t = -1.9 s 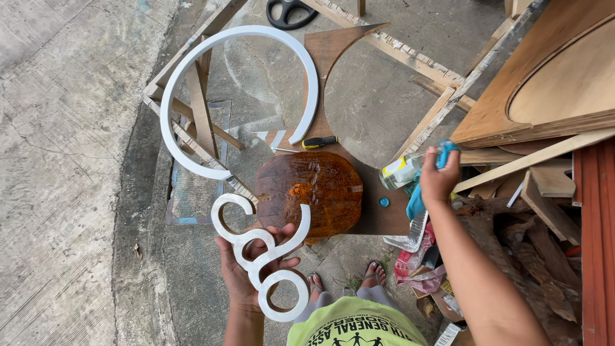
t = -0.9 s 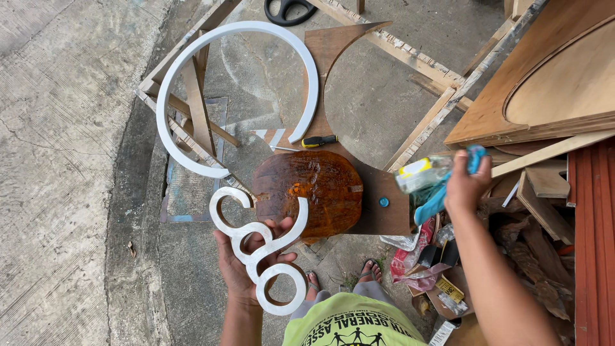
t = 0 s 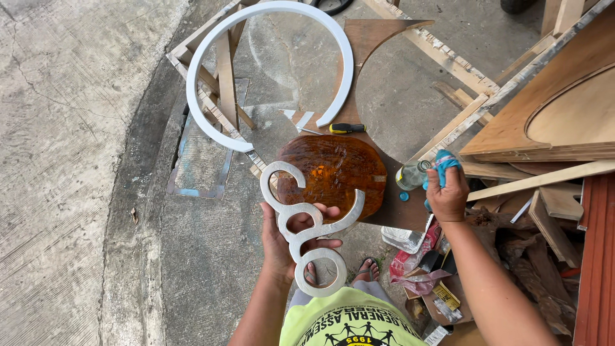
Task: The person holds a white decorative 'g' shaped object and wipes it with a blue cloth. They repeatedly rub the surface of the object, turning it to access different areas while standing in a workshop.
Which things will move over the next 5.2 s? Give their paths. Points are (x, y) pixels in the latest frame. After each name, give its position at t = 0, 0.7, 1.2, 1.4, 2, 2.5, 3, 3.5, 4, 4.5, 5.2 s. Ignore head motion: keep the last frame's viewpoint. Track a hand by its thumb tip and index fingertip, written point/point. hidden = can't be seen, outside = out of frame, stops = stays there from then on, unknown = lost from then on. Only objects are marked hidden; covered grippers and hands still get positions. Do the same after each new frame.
white decorative g-shaped cutout: (306, 231) (315, 222) (318, 221) (318, 221) (319, 221) (308, 228) (315, 224) (320, 222) (327, 220) (304, 211) (318, 204)
blue wiping cloth: (442, 169) (397, 229) (391, 210) (365, 229) (369, 226) (415, 212) (375, 228) (360, 228) (344, 232) (453, 260) (364, 259)
left hand: (259, 203)/(325, 207) (283, 194)/(332, 200) (279, 187)/(339, 198) (277, 184)/(341, 198) (278, 186)/(341, 201) (269, 191)/(332, 212) (271, 194)/(336, 203) (278, 188)/(342, 196) (289, 185)/(347, 197) (263, 191)/(319, 190) (292, 194)/(322, 176)
right hand: (428, 169)/(439, 166) (406, 226)/(395, 221) (374, 229)/(373, 227) (366, 240)/(365, 236) (362, 242)/(366, 234) (415, 206)/(414, 204) (364, 239)/(373, 234) (350, 247)/(359, 247) (346, 244)/(354, 246) (482, 219)/(450, 216) (356, 254)/(353, 251)

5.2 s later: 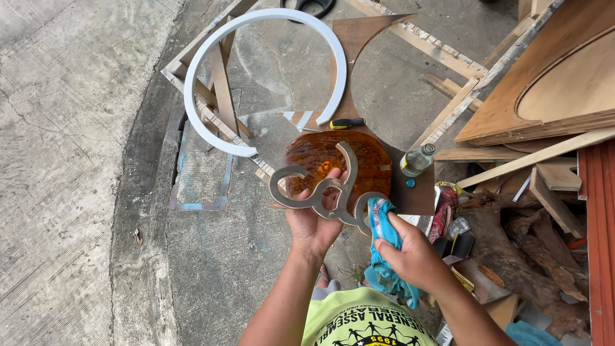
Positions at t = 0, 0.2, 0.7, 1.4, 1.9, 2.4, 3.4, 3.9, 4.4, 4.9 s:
white decorative g-shaped cutout: (332, 197) (338, 206) (342, 199) (338, 195) (330, 202) (323, 203) (314, 208) (319, 213) (318, 213) (312, 209)
blue wiping cloth: (383, 245) (374, 246) (364, 218) (363, 213) (358, 219) (361, 220) (371, 219) (360, 222) (341, 228) (335, 253)
left hand: (306, 189)/(333, 170) (310, 192)/(346, 178) (303, 193)/(346, 174) (304, 194)/(343, 174) (305, 192)/(330, 170) (302, 197)/(328, 167) (290, 199)/(310, 173) (300, 209)/(317, 177) (302, 209)/(315, 178) (295, 206)/(303, 171)
right hand: (375, 241)/(372, 239) (366, 247)/(372, 250) (365, 248)/(362, 228) (371, 239)/(365, 218) (369, 246)/(364, 225) (372, 241)/(363, 221) (381, 241)/(373, 222) (365, 245)/(357, 227) (355, 248)/(343, 231) (355, 259)/(335, 253)

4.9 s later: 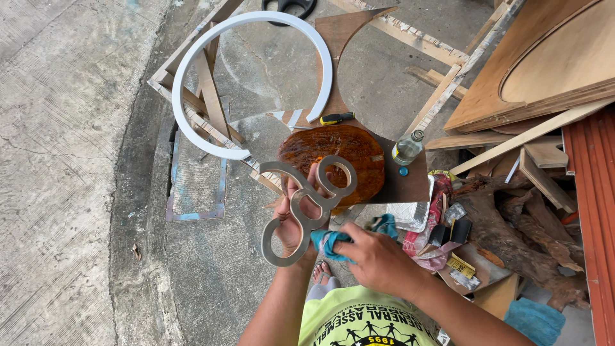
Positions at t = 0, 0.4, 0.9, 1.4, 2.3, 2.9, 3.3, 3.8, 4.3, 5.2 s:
white decorative g-shaped cutout: (307, 202) (313, 203) (308, 205) (305, 203) (323, 207) (315, 203) (329, 218) (325, 218) (325, 217) (325, 210)
blue wiping cloth: (333, 244) (335, 221) (377, 188) (375, 227) (355, 205) (367, 195) (358, 181) (351, 190) (352, 196) (368, 207)
left hand: (290, 200)/(295, 166) (293, 198)/(301, 165) (285, 205)/(291, 167) (281, 201)/(288, 174) (308, 202)/(327, 176) (295, 204)/(317, 174) (314, 213)/(336, 185) (309, 214)/(335, 189) (309, 213)/(335, 188) (306, 209)/(334, 178)
right hand: (353, 248)/(334, 244) (353, 235)/(332, 223) (386, 207)/(371, 186) (390, 193)/(382, 215) (365, 212)/(354, 203) (364, 213)/(367, 202) (353, 201)/(364, 195) (349, 215)/(363, 205) (350, 217)/(364, 204) (360, 226)/(369, 217)

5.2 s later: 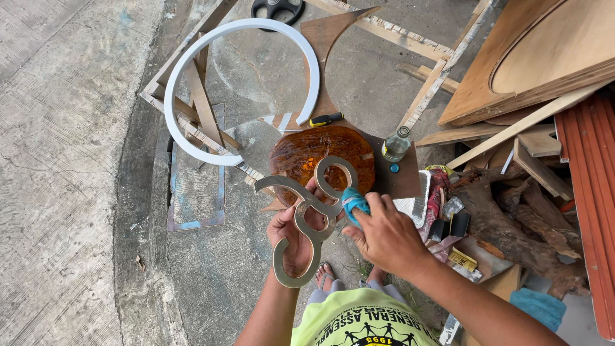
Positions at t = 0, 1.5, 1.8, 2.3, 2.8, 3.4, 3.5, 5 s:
white decorative g-shaped cutout: (311, 211) (321, 212) (313, 213) (319, 216) (331, 220) (334, 219) (326, 216) (313, 230)
blue wiping cloth: (355, 206) (390, 228) (395, 227) (381, 224) (351, 205) (349, 199) (356, 199) (365, 185)
left hand: (292, 211)/(319, 179) (297, 208)/(315, 181) (292, 210)/(310, 181) (301, 211)/(317, 181) (327, 219)/(331, 187) (328, 220)/(331, 188) (318, 219)/(323, 183) (294, 228)/(327, 192)
right hand: (347, 225)/(358, 216) (404, 201)/(380, 196) (395, 206)/(390, 205) (388, 191)/(386, 198) (367, 220)/(342, 204) (365, 218)/(342, 195) (370, 217)/(348, 195) (384, 193)/(361, 186)

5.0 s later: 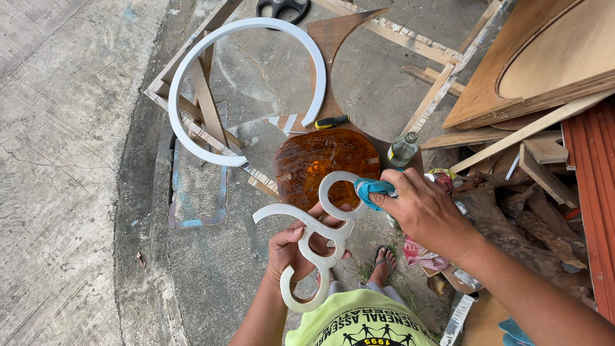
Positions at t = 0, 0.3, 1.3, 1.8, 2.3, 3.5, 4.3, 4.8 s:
white decorative g-shaped cutout: (319, 235) (319, 246) (306, 230) (315, 229) (314, 226) (307, 209) stops
blue wiping cloth: (372, 191) (362, 191) (389, 218) (357, 218) (356, 211) (335, 239) (326, 231) (319, 230)
left hand: (300, 234)/(333, 198) (305, 241)/(339, 214) (293, 225)/(326, 197) (298, 229)/(325, 190) (295, 228)/(318, 190) (286, 202)/(307, 188) (288, 204)/(301, 185) (290, 207)/(298, 187)
right hand: (392, 200)/(368, 193) (377, 202)/(362, 193) (405, 220)/(383, 220) (372, 229)/(352, 212) (369, 224)/(350, 209) (351, 249)/(334, 235) (339, 247)/(327, 236) (332, 244)/(321, 232)

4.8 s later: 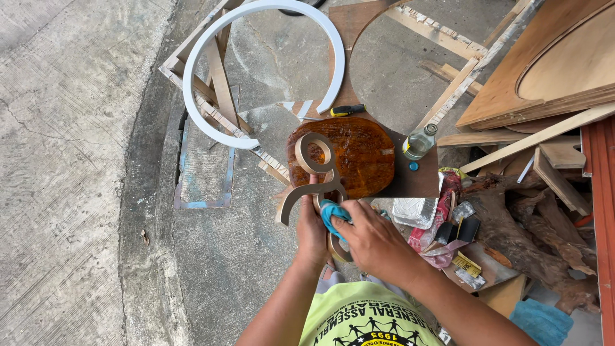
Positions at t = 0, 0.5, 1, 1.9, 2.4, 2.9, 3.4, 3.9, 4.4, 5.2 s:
white decorative g-shaped cutout: (323, 193) (323, 192) (322, 188) (322, 187) (321, 183) (330, 187) (339, 188) (327, 183) (314, 174) (305, 171)
blue wiping cloth: (334, 216) (336, 214) (332, 207) (349, 205) (356, 205) (347, 204) (358, 209) (357, 223) (351, 230) (330, 216)
left hand: (305, 192)/(313, 173) (299, 191)/(311, 172) (300, 188)/(316, 170) (293, 186)/(316, 167) (297, 180)/(318, 169) (286, 186)/(332, 168) (309, 175)/(342, 169) (310, 175)/(325, 167) (298, 170)/(309, 159) (296, 182)/(290, 157)
right hand: (347, 231)/(336, 219) (350, 225)/(336, 212) (351, 221)/(331, 211) (361, 223)/(346, 206) (374, 224)/(356, 207) (359, 222)/(347, 209) (370, 225)/(359, 214) (377, 250)/(360, 231) (359, 242)/(355, 237) (347, 231)/(332, 215)

